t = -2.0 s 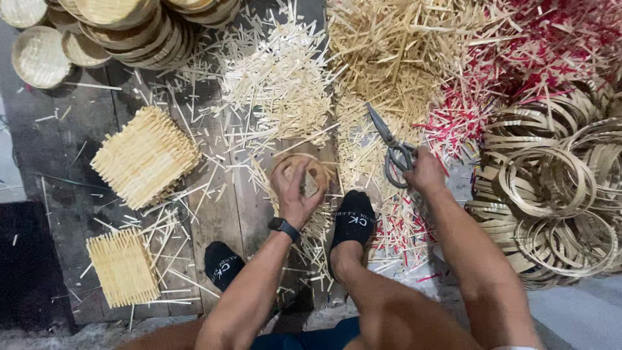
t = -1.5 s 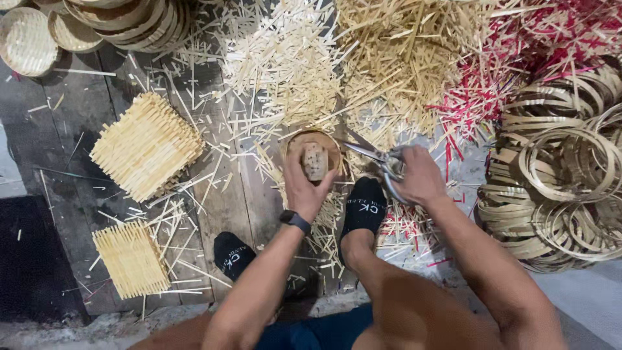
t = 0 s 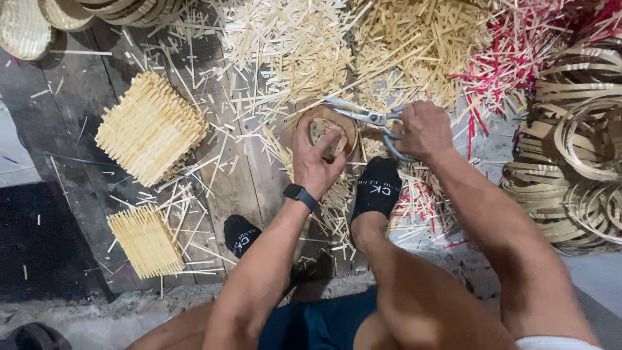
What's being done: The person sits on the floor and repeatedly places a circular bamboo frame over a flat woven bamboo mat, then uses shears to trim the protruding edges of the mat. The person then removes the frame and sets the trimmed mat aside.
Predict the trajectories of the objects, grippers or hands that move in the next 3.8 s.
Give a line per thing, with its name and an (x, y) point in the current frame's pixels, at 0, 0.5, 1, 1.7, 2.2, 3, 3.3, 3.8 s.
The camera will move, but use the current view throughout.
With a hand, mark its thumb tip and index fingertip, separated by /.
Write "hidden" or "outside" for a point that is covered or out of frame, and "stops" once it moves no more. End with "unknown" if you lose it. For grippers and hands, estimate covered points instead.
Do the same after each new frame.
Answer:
large metal shears: (377, 120) (377, 119) (377, 115) (380, 124) (367, 121) (397, 101) (421, 88) (421, 88)
round wooden mold with block handle: (327, 135) (326, 136) (324, 136) (326, 138) (321, 136) (323, 142) (331, 146) (335, 149)
round woven bamboo tray: (326, 134) (324, 134) (323, 135) (325, 136) (321, 136) (322, 140) (330, 143) (335, 150)
left hand: (339, 154)/(338, 133) (331, 160)/(330, 122) (332, 151)/(306, 121) (325, 159)/(324, 125) (340, 155)/(338, 127) (317, 141)/(293, 113) (315, 121)/(313, 115) (317, 121)/(316, 119)
right hand: (386, 131)/(409, 118) (400, 126)/(408, 117) (384, 136)/(411, 117) (388, 140)/(412, 121) (379, 136)/(402, 117) (405, 128)/(420, 125) (390, 132)/(401, 120) (357, 132)/(357, 136)

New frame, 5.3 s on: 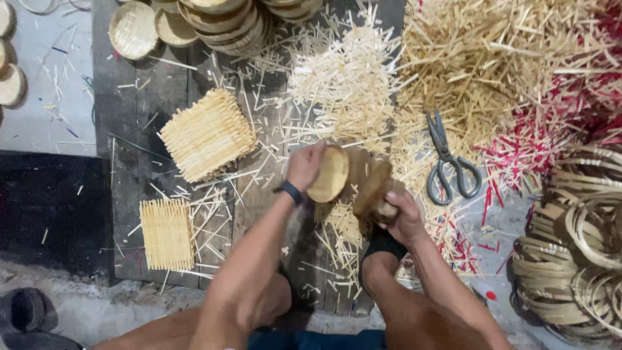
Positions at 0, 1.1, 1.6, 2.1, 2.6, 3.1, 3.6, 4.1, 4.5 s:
round wooden mold with block handle: (375, 193) (346, 180) (346, 180) hidden hidden hidden hidden hidden hidden
woven bamboo mat: (207, 134) (208, 130) (201, 128) (342, 185) (341, 186) (337, 187) (342, 188) (347, 187) (348, 188)
left hand: (324, 140)/(320, 155) (244, 154)/(222, 119) (220, 137)/(218, 132) (323, 193)/(301, 176) (317, 190)/(311, 180) (315, 190)/(306, 181) stops
right hand: (391, 195)/(381, 187) (372, 188)/(367, 191) (387, 181)/(378, 185) (371, 190)/(376, 188) stops

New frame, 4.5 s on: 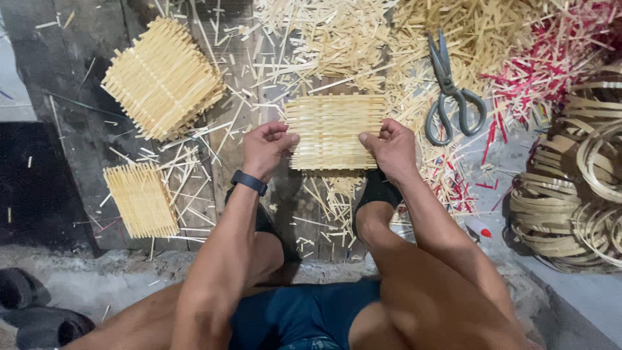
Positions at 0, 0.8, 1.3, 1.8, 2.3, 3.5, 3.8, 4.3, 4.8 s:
circular bamboo frame: hidden hidden hidden hidden hidden hidden (557, 142) (434, 258) (380, 242)
small bunch of bamboo rings: hidden hidden hidden hidden outside (522, 192) (530, 237) outside outside
left hand: (295, 137)/(288, 130) (296, 137)/(287, 129) (289, 136)/(286, 125) (280, 141)/(276, 128) (223, 129)/(216, 116) (222, 127)/(216, 115) (382, 178)/(385, 152) (394, 185)/(418, 165) (279, 108)/(320, 171)
right hand: (361, 136)/(367, 131) (362, 136)/(366, 128) (363, 134)/(369, 131) (353, 138)/(361, 130) outside (584, 114)/(563, 116) (579, 146)/(543, 136) (424, 228)/(439, 217) (335, 184)/(327, 176)

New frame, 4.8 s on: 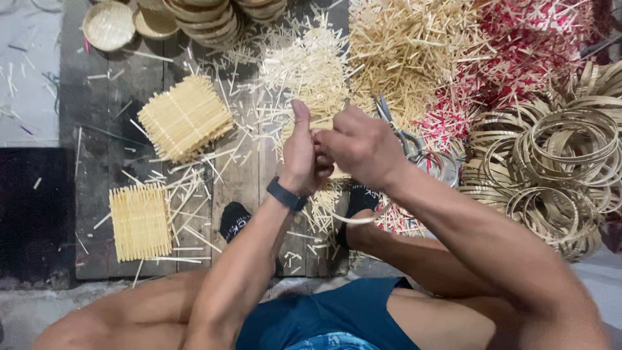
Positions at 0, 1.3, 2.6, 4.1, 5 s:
woven bamboo mat: (316, 153) (316, 153) (316, 153) (319, 155) (332, 151)
circular bamboo frame: (356, 187) (315, 156) (313, 157) (316, 166) (316, 165)
left hand: (291, 105)/(314, 148) (288, 153)/(285, 151) (285, 152)/(282, 153) (308, 138)/(308, 140) (316, 173)/(317, 174)
right hand: (326, 141)/(322, 135) (338, 151)/(342, 146) (337, 154)/(341, 150) (331, 149)/(333, 154) (453, 82)/(458, 89)

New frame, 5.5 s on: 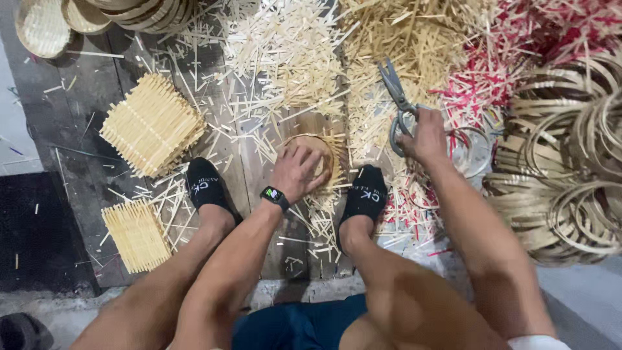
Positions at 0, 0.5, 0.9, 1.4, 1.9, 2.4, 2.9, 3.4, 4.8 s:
large metal shears: (403, 107) (407, 138) (382, 154) (364, 139) (375, 134) (366, 134) (376, 128) (377, 127) (353, 134)
round wooden mold with block handle: (309, 158) (306, 135) (312, 142) (312, 150) (311, 145) (316, 146) (316, 146) (314, 147) (310, 146)
woven bamboo mat: (313, 160) (307, 132) (311, 138) (312, 146) (312, 142) (317, 144) (316, 146) (314, 147) (310, 146)
circular bamboo frame: (308, 160) (305, 136) (311, 142) (312, 148) (312, 144) (316, 146) (316, 146) (314, 146) (310, 146)
left hand: (327, 173)/(321, 150) (329, 142)/(297, 121) (299, 121)/(272, 112) (298, 131)/(282, 128) (326, 152)/(291, 131) (323, 167)/(318, 134) (312, 167)/(327, 139) (330, 172)/(317, 136) (318, 163)/(318, 130)
right hand: (402, 138)/(419, 113) (402, 150)/(411, 148) (382, 169)/(397, 152) (379, 151)/(393, 137) (380, 149)/(404, 132) (380, 145)/(396, 132) (390, 139)/(406, 130) (385, 143)/(406, 128) (374, 143)/(388, 132)

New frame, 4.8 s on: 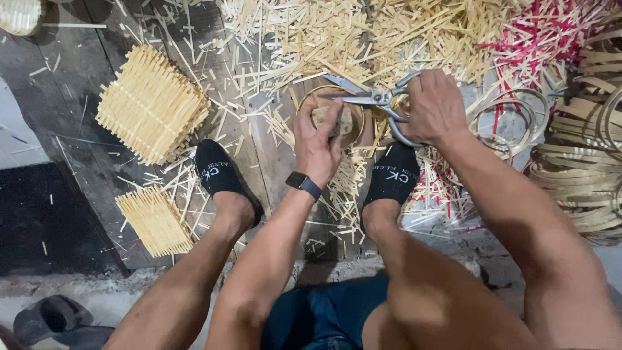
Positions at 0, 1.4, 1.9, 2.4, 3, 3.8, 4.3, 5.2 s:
large metal shears: (381, 99) (443, 53) stops
round wooden mold with block handle: (331, 118) (352, 135) (352, 132) (343, 127) (344, 123) (376, 132) (357, 120) (331, 111)
woven bamboo mat: (331, 118) (353, 132) (352, 131) (343, 129) (344, 124) (298, 99) hidden hidden
circular bamboo frame: (331, 118) (353, 132) (352, 131) (343, 129) (344, 124) (298, 99) hidden hidden
woven bamboo mat: (153, 103) (153, 103) (153, 103) (153, 103) (153, 103) (153, 103) (153, 103) (138, 88)
left hand: (340, 136)/(340, 98) (336, 113)/(330, 102) (335, 113)/(330, 105) (319, 140)/(324, 137) (325, 138)/(327, 129) (262, 61)/(271, 79) (306, 84)/(299, 67) (173, 115)/(164, 108)
right hand: (405, 109)/(422, 94) (375, 113)/(379, 106) (371, 109)/(375, 109) (376, 129)/(376, 132) (370, 126)/(371, 133) (390, 131)/(383, 113) (380, 119)/(366, 105) (369, 117)/(364, 126)

